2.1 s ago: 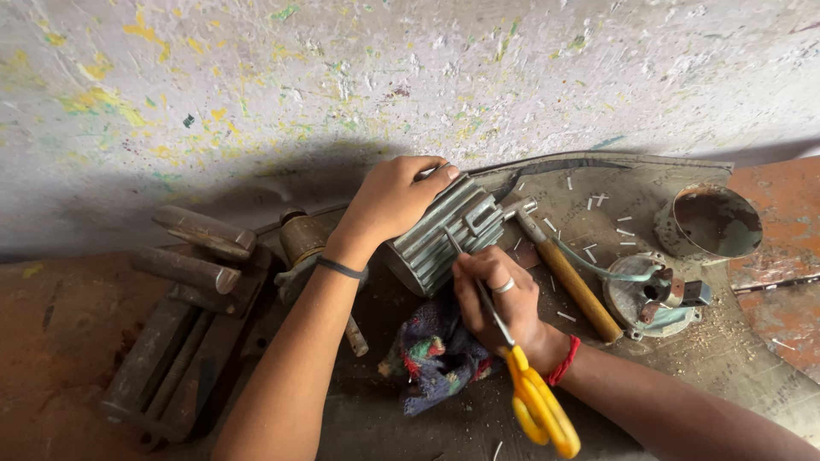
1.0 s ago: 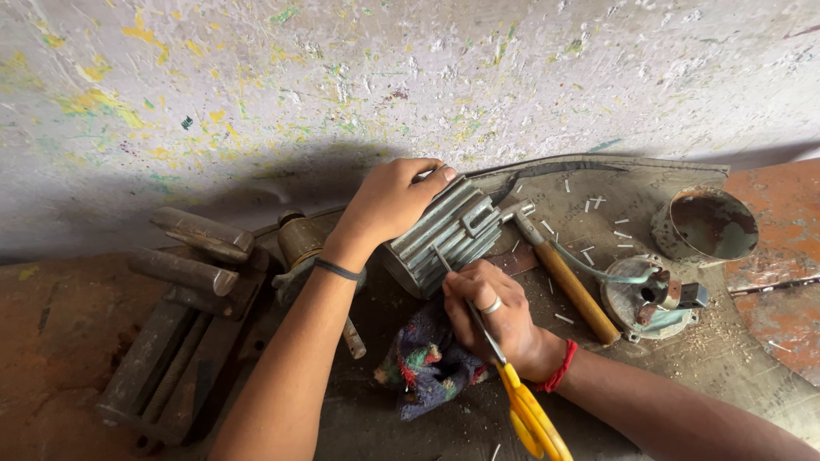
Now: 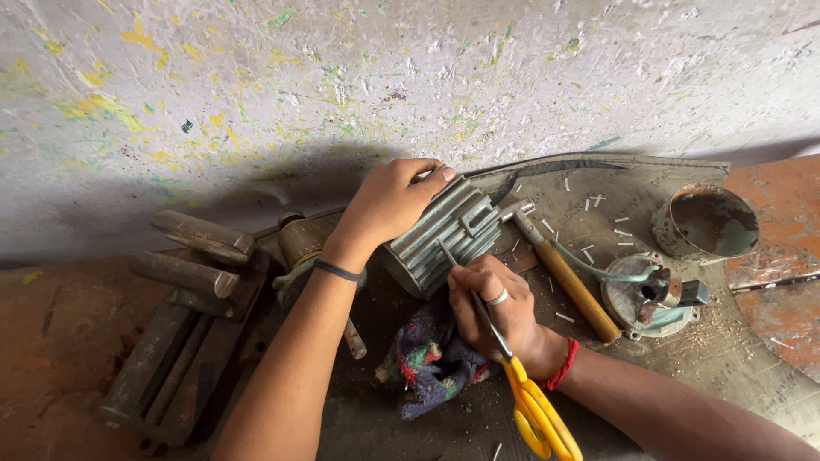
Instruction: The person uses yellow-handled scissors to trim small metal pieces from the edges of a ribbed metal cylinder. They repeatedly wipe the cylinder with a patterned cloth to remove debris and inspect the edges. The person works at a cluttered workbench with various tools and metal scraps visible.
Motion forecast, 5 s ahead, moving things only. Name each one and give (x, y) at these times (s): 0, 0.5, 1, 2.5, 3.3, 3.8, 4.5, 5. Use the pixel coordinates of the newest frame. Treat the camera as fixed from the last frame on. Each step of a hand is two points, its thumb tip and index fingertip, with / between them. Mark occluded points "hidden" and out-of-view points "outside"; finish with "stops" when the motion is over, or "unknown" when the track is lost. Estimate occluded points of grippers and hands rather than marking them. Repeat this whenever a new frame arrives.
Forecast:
yellow-handled scissors: (512, 365) (506, 373) (509, 369) (547, 378) (596, 323) (566, 373) (612, 294) (607, 285)
left hand: (450, 175)/(444, 173) (450, 175)/(443, 173) (449, 176)/(441, 176) (465, 194)/(459, 184) (472, 202)/(461, 178) (477, 214)/(463, 189) (475, 210)/(455, 190) (473, 209)/(455, 194)
right hand: (452, 279)/(457, 279) (445, 291)/(448, 289) (453, 285)/(456, 293) (468, 300)/(470, 297) (489, 273)/(494, 265) (465, 304)/(483, 305) (496, 256)/(505, 266) (488, 269)/(494, 283)

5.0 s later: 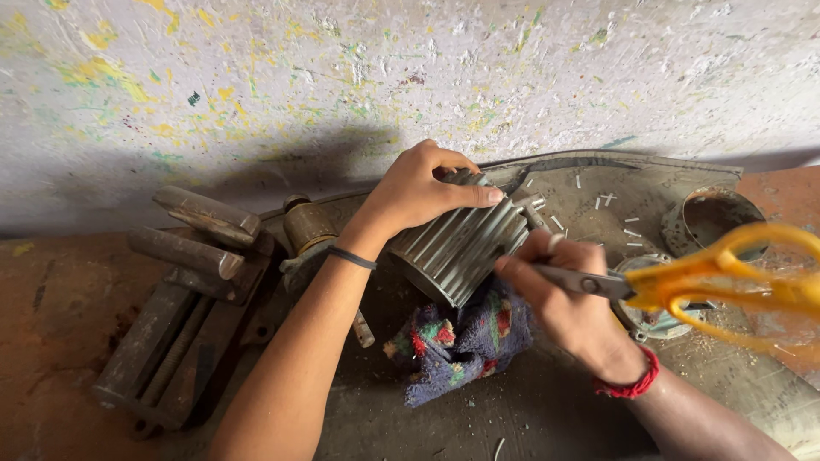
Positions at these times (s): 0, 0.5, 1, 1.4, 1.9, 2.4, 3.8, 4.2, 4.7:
yellow-handled scissors: (630, 288) (606, 330) (622, 299) (595, 354) (644, 282) (665, 254) (653, 287) (639, 304) (632, 306)
right hand: (506, 266)/(512, 281) (495, 279)/(513, 290) (498, 282)/(508, 295) (501, 278)/(508, 285) (532, 237)/(537, 246) (541, 230)/(546, 247) (525, 243)/(539, 256) (533, 236)/(547, 255) (537, 234)/(550, 255)

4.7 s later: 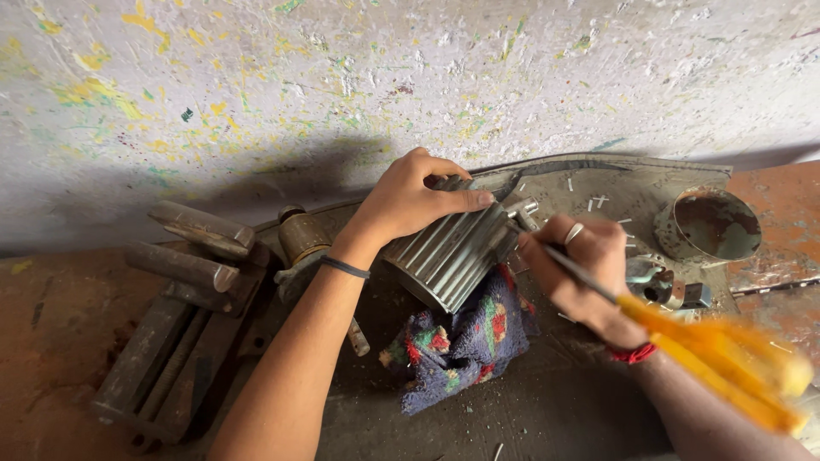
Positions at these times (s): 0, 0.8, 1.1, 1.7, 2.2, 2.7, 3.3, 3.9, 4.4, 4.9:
yellow-handled scissors: (624, 305) (639, 289) (637, 288) (641, 279) (641, 289) (577, 442) (606, 372) (601, 345) (607, 337) (588, 368)
left hand: (486, 207)/(463, 186) (490, 207)/(464, 186) (490, 205)/(464, 186) (490, 206)/(464, 185) (488, 206)/(460, 195) (481, 192)/(461, 185) stops
right hand: (528, 236)/(542, 257) (529, 233)/(545, 251) (527, 229)/(536, 243) (517, 244)/(538, 260) (527, 237)/(541, 255) (511, 339)/(504, 330) (492, 298)/(496, 290) (488, 280)/(499, 270) (480, 285)/(490, 284) (466, 298)/(480, 311)

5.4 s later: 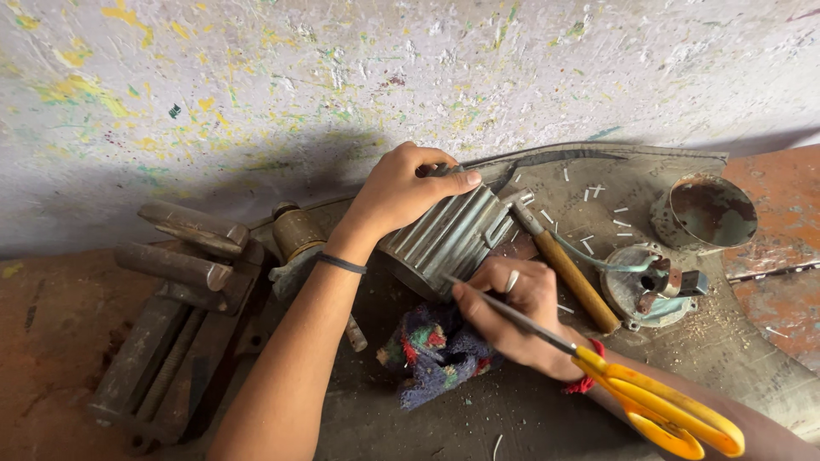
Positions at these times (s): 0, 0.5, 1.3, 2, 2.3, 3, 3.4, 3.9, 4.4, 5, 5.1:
yellow-handled scissors: (580, 356) (578, 356) (589, 340) (595, 331) (586, 358) (584, 359) (590, 343) (607, 307) (606, 310) (624, 281) (621, 292)
right hand: (458, 288)/(480, 305) (460, 281)/(477, 299) (457, 298)/(486, 314) (488, 255)/(514, 275) (478, 265)/(511, 293) (479, 261)/(519, 283) (478, 260)/(509, 277) (505, 224)/(523, 255) (499, 219)/(519, 248) (514, 226)/(528, 241) (508, 232)/(526, 253)

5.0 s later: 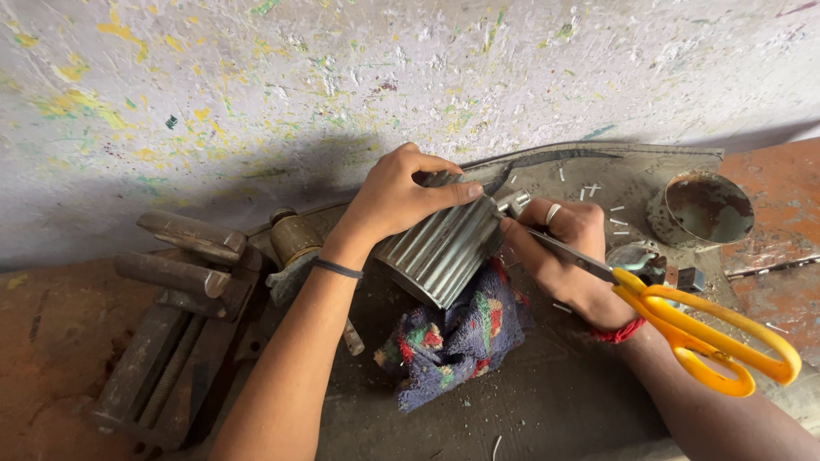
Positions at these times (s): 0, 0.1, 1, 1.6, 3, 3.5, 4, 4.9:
yellow-handled scissors: (619, 279) (616, 291) (631, 259) (610, 296) (560, 435) (444, 427) (430, 415) (430, 415)
dark blue patterned cloth: (452, 338) (452, 338) (452, 338) (452, 338) (452, 338) (452, 338) (420, 347) (438, 324)
right hand: (509, 227)/(524, 242) (504, 233)/(522, 253) (506, 230)/(523, 252) (501, 235)/(525, 251) (473, 387)/(459, 381) (495, 416)/(496, 386) (458, 359)/(456, 345) (489, 270)/(472, 244)

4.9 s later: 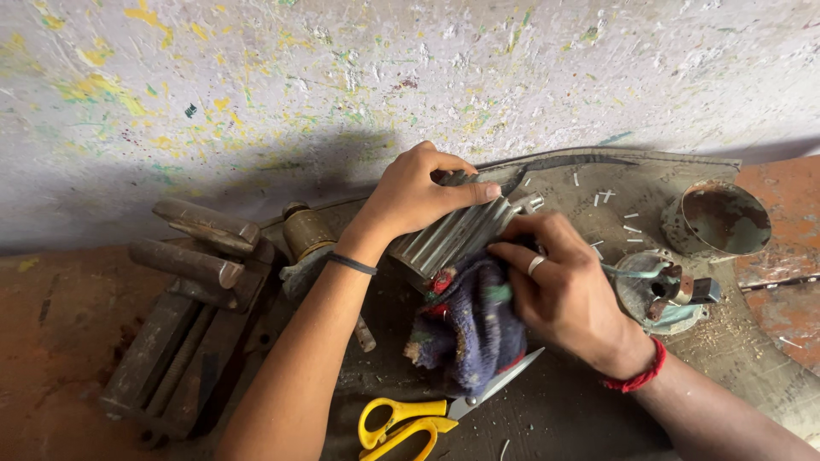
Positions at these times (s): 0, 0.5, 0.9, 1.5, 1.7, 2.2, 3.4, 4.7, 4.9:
dark blue patterned cloth: (470, 323) (462, 355) (491, 315) (481, 329) (472, 343) (558, 377) (534, 344) (545, 326) (539, 335)
right hand: (509, 271)/(493, 245) (474, 341)/(457, 312) (511, 264)/(504, 239) (486, 278)/(488, 253) (474, 323)/(468, 292) (652, 354)/(662, 336) (495, 283)/(489, 258) (525, 219)/(528, 212) (514, 245)/(515, 234)

